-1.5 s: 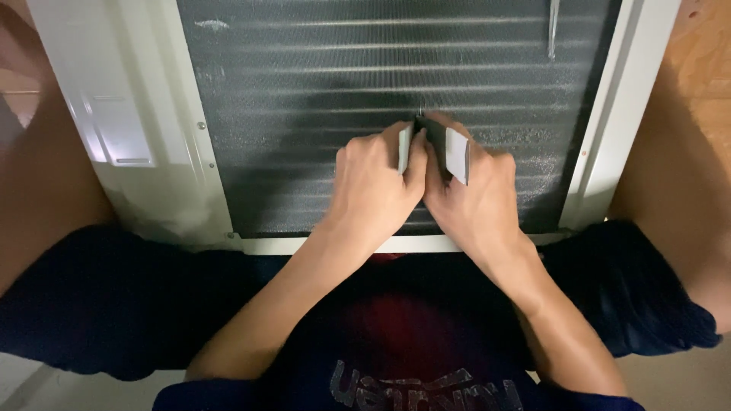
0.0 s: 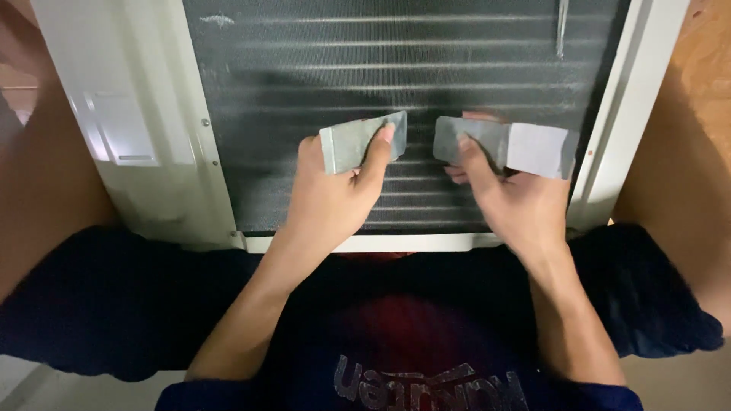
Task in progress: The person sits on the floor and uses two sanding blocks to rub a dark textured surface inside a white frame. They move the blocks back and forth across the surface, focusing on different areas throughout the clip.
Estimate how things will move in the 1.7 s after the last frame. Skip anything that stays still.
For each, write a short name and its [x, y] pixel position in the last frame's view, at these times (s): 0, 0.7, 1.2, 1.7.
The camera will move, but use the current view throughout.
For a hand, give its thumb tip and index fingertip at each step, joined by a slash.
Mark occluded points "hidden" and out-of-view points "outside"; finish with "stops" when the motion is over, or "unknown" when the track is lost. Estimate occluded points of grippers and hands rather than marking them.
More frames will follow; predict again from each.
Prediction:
gray metal plate with white label: [505, 146] [474, 144] stops
right hand: [465, 145]/[470, 119] [446, 144]/[446, 119] [446, 141]/[446, 118] [446, 147]/[445, 123]

